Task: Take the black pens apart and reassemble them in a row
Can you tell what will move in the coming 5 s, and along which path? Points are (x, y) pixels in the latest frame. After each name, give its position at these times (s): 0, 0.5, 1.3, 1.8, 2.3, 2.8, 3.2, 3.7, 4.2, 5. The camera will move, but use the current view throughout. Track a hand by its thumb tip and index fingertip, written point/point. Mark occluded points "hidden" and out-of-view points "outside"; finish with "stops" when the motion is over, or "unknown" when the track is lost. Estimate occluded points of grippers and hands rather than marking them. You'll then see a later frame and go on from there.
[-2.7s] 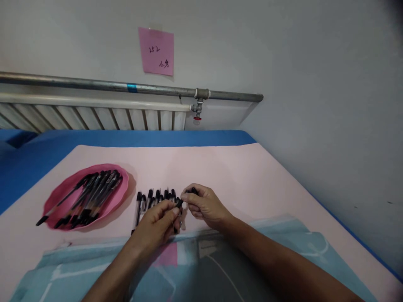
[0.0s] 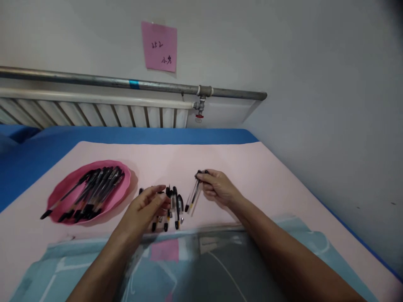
black pen with clear barrel: (192, 193) (188, 206) (185, 209) stops
black pen with clear barrel: hidden hidden hidden hidden hidden hidden hidden hidden (101, 174) (145, 177)
black and clear pen cap: hidden hidden (197, 203) (193, 196) (194, 193) (189, 196) (188, 196) (187, 200) stops
thin black ink refill: (193, 194) (191, 205) hidden hidden hidden hidden hidden hidden hidden hidden
left hand: (169, 193)/(166, 187) (170, 195)/(167, 191) (169, 201)/(169, 195) (169, 202)/(170, 196) (169, 203)/(169, 197) (168, 204)/(169, 198) (168, 205)/(169, 199) (167, 203)/(168, 197) (102, 179)/(103, 174) (141, 183)/(144, 177)
right hand: (196, 177)/(202, 180) (187, 189)/(193, 191) (193, 210)/(193, 211) (193, 200)/(189, 194) (193, 196)/(196, 197) (196, 200)/(190, 197) (190, 196)/(191, 198) (190, 198)/(190, 200) (191, 189)/(191, 193) (190, 191)/(189, 193)

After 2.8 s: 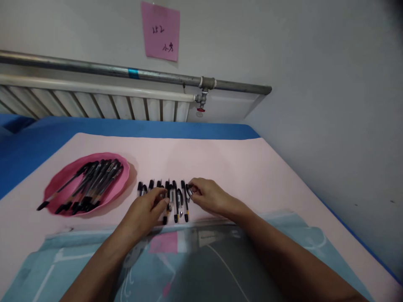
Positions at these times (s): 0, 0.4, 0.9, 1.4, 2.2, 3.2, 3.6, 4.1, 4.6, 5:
black pen with clear barrel: hidden hidden hidden (99, 166) (144, 170) (174, 198) stops
black and clear pen cap: hidden hidden hidden hidden (153, 157) (194, 177) (198, 183) stops
left hand: (168, 198)/(169, 192) (168, 198)/(169, 193) (167, 197)/(168, 191) (100, 171)/(101, 166) (141, 176)/(143, 171) (183, 195)/(180, 204) (185, 196)/(181, 205) (186, 198)/(184, 207) (183, 197)/(180, 207) (182, 197)/(179, 206)
right hand: (196, 194)/(190, 192) (190, 191)/(190, 192) (190, 193)/(190, 194) (191, 184)/(191, 188) (190, 185)/(189, 187) (192, 179)/(193, 179) (185, 185)/(189, 184) (183, 187)/(188, 187) (184, 188)/(185, 186) (183, 187)/(184, 186)

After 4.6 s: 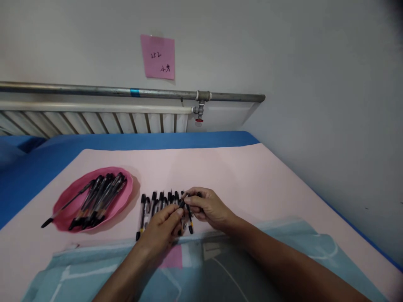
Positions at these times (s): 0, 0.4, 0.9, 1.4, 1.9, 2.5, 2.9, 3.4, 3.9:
black pen with clear barrel: (178, 208) (178, 208) (178, 209) (176, 209) (177, 209) (173, 227) (176, 230) (199, 206) (195, 212)
black and clear pen cap: (198, 194) (197, 194) (193, 193) (208, 192) (208, 191) hidden hidden hidden hidden
thin black ink refill: hidden hidden hidden (190, 188) (193, 189) (176, 225) (178, 228) (201, 207) hidden
left hand: (184, 208)/(183, 218) (184, 208)/(181, 218) (184, 209)/(181, 219) (184, 207)/(185, 212) (185, 208)/(185, 217) (183, 208)/(185, 202) (185, 210)/(185, 199) (177, 204)/(177, 199) (179, 206)/(179, 202)
right hand: (185, 199)/(186, 197) (185, 198)/(185, 196) (186, 197)/(188, 195) (199, 181)/(199, 181) (199, 179)/(201, 181) (181, 201)/(184, 202) (184, 198)/(187, 203) (197, 191)/(202, 193) (191, 193)/(197, 197)

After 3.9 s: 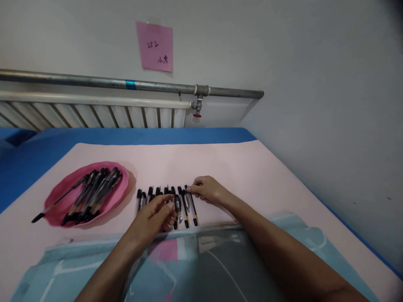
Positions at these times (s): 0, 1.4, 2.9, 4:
left hand: (175, 201)/(175, 197) (175, 205)/(175, 199) (158, 197)/(157, 191) (158, 199)/(156, 193)
right hand: (187, 188)/(194, 192) (199, 195)/(192, 192) (211, 220)/(212, 219) (205, 220)/(211, 218)

